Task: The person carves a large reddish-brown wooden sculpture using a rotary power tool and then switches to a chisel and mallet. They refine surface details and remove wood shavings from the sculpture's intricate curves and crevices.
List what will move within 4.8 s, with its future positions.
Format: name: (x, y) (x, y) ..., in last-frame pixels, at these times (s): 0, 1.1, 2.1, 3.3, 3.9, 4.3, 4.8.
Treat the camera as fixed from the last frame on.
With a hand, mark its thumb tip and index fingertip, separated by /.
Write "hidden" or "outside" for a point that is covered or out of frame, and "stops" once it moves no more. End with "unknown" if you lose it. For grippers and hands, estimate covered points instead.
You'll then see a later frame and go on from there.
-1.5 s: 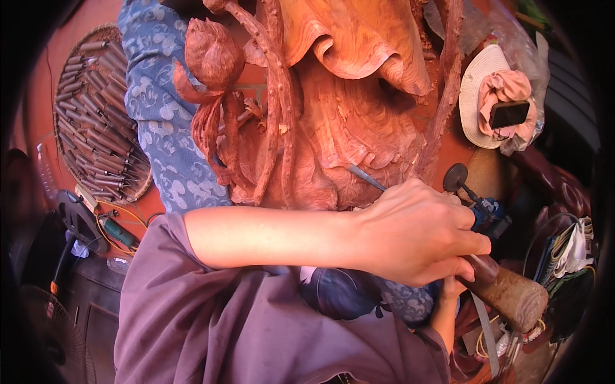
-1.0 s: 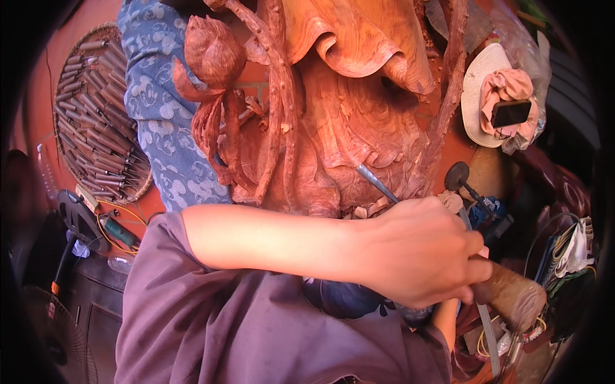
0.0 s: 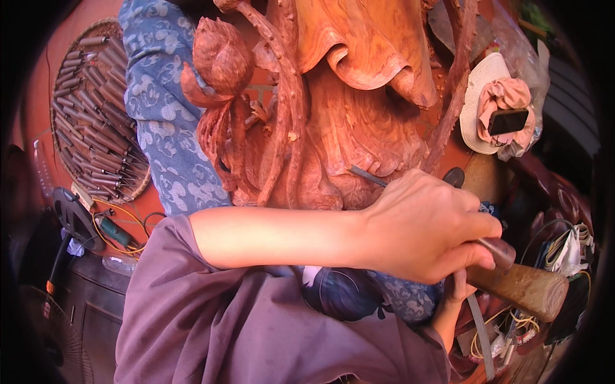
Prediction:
wood-handled metal chisel: (378, 180) (372, 181) (363, 176) (385, 185) (379, 186) stops
wooden mallet: hidden (502, 272) (471, 284) (494, 297) (479, 278) (477, 307) (467, 308)
left hand: (480, 264)/(478, 238) (471, 266)/(480, 240) (438, 286)/(444, 261) (510, 254)/(460, 242) (491, 266)/(443, 249) (478, 275)/(435, 254) (461, 276)/(424, 254)

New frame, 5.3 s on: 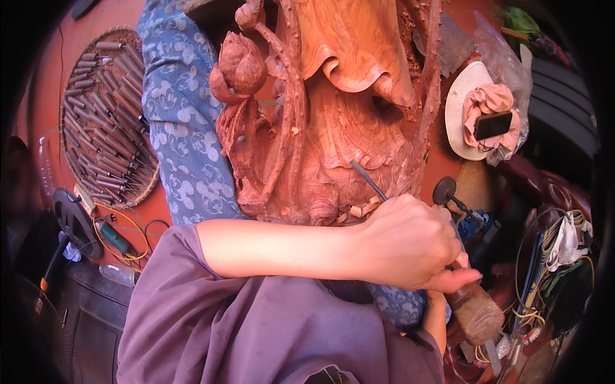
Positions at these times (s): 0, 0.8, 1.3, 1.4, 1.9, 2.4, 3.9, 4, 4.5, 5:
wood-handled metal chisel: (377, 189) (368, 176) (374, 177) (388, 189) (373, 172) (371, 176) (358, 174) stops
wooden mallet: (471, 307) (472, 276) (469, 282) (487, 289) (487, 273) (487, 271) (445, 268) (454, 293) (448, 288) (440, 287)
left hand: (463, 275)/(426, 256) (470, 230)/(427, 228) (461, 260)/(423, 243) (472, 277)/(432, 258) (494, 193)/(455, 208) (481, 218)/(436, 223) (442, 250)/(403, 237) (441, 251)/(402, 237) (435, 252)/(395, 234) (429, 254)/(391, 236)
right hand: (426, 253)/(451, 240) (425, 256)/(441, 247) (427, 252)/(448, 253) (429, 255)/(448, 252) (440, 255)/(459, 252) (432, 257)/(457, 240) (427, 245)/(441, 248) (425, 255)/(444, 257) (425, 247)/(442, 250) (430, 244)/(439, 252)

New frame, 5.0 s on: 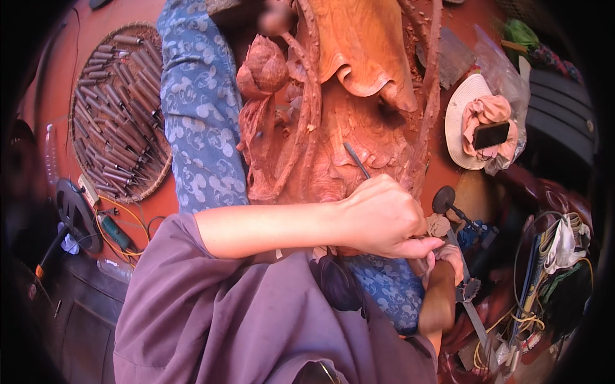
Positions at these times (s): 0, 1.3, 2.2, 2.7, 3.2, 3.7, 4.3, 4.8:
wooden mallet: (440, 288) (470, 289) (456, 296) (434, 285) (424, 278) (423, 276) (428, 299) (455, 303)
left hand: (429, 248)/(393, 231) (461, 223)/(419, 227) (437, 246)/(401, 238) (429, 240)/(393, 231) (420, 241)/(390, 232) (410, 241)/(384, 231) (423, 258)/(395, 247) (447, 233)/(407, 237)
right hand: (430, 246)/(438, 253) (420, 254)/(438, 251) (414, 255)/(436, 251) (414, 254)/(436, 253) (421, 243)/(434, 251) (423, 244)/(436, 250) (421, 246)/(434, 255) (424, 259)/(440, 248)

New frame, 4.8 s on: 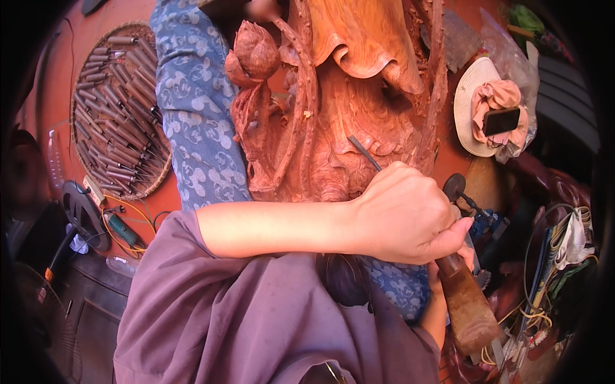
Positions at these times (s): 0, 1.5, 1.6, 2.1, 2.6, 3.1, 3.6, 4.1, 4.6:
wood-handled metal chisel: (373, 161) (365, 157) (362, 155) (361, 153) (356, 148) (355, 143) (371, 175) (363, 154) (359, 151)
wooden mallet: (464, 300) (435, 292) (437, 286) (432, 289) (429, 286) (416, 285) (425, 293) (423, 283) (421, 284)
left hand: (458, 228)/(416, 232) (426, 228)/(396, 224) (423, 230)/(394, 224) (415, 230)/(390, 222) (405, 229)/(384, 222) (401, 224)/(379, 213) (428, 254)/(396, 245) (421, 236)/(386, 226) (411, 234)/(385, 224)
right hand: (433, 252)/(450, 241) (429, 239)/(444, 248) stops

